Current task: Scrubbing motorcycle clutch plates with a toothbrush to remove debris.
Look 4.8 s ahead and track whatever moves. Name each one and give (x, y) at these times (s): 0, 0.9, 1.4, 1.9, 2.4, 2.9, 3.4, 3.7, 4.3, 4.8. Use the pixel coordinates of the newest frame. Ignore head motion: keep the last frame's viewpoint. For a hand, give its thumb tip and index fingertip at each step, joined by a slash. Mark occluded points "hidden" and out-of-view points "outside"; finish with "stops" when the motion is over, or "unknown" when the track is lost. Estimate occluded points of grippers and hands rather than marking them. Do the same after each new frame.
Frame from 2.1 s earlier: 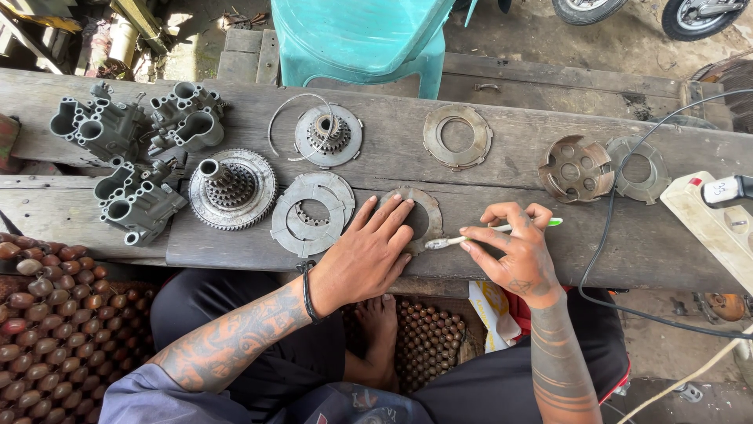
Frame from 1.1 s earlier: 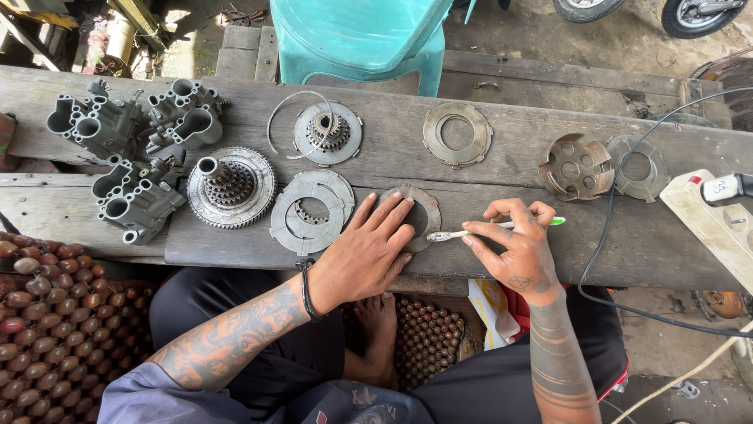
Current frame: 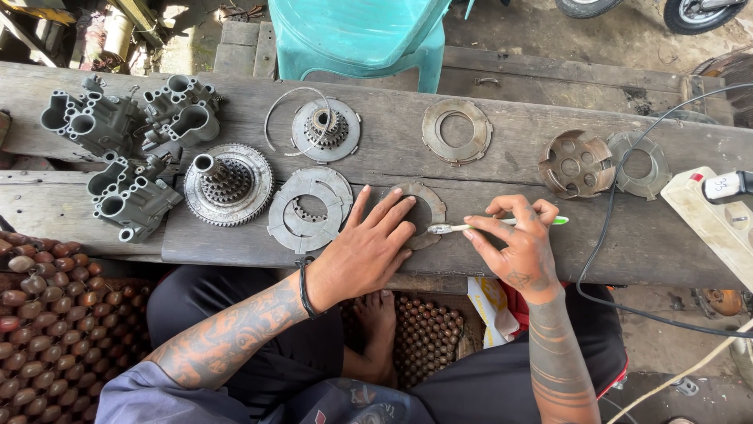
left hand: (407, 254)/(406, 234) (381, 243)/(405, 231) (407, 250)/(403, 233) (386, 247)/(413, 233) (382, 242)/(414, 230) (381, 241)/(414, 230) (384, 235)/(414, 230) (386, 238)/(414, 230) (411, 250)/(409, 235) (402, 250)/(410, 236)

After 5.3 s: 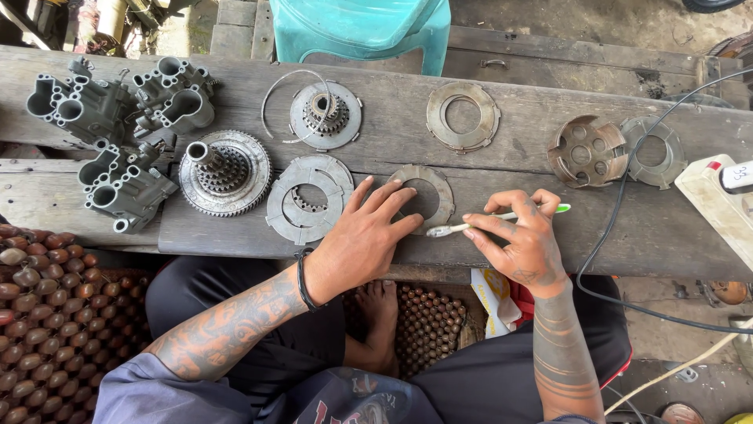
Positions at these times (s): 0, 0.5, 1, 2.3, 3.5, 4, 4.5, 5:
left hand: (391, 235)/(417, 221) (389, 237)/(414, 214) (385, 233)/(413, 212) (386, 231)/(413, 223) (405, 230)/(409, 215) (412, 238)/(413, 220) stops
right hand: (467, 226)/(465, 220) (467, 227)/(468, 221) (472, 217)/(470, 211) (468, 225)/(467, 217) (470, 222)/(469, 217) (473, 218)/(474, 210) (469, 221)/(469, 215) (476, 213)/(476, 207)

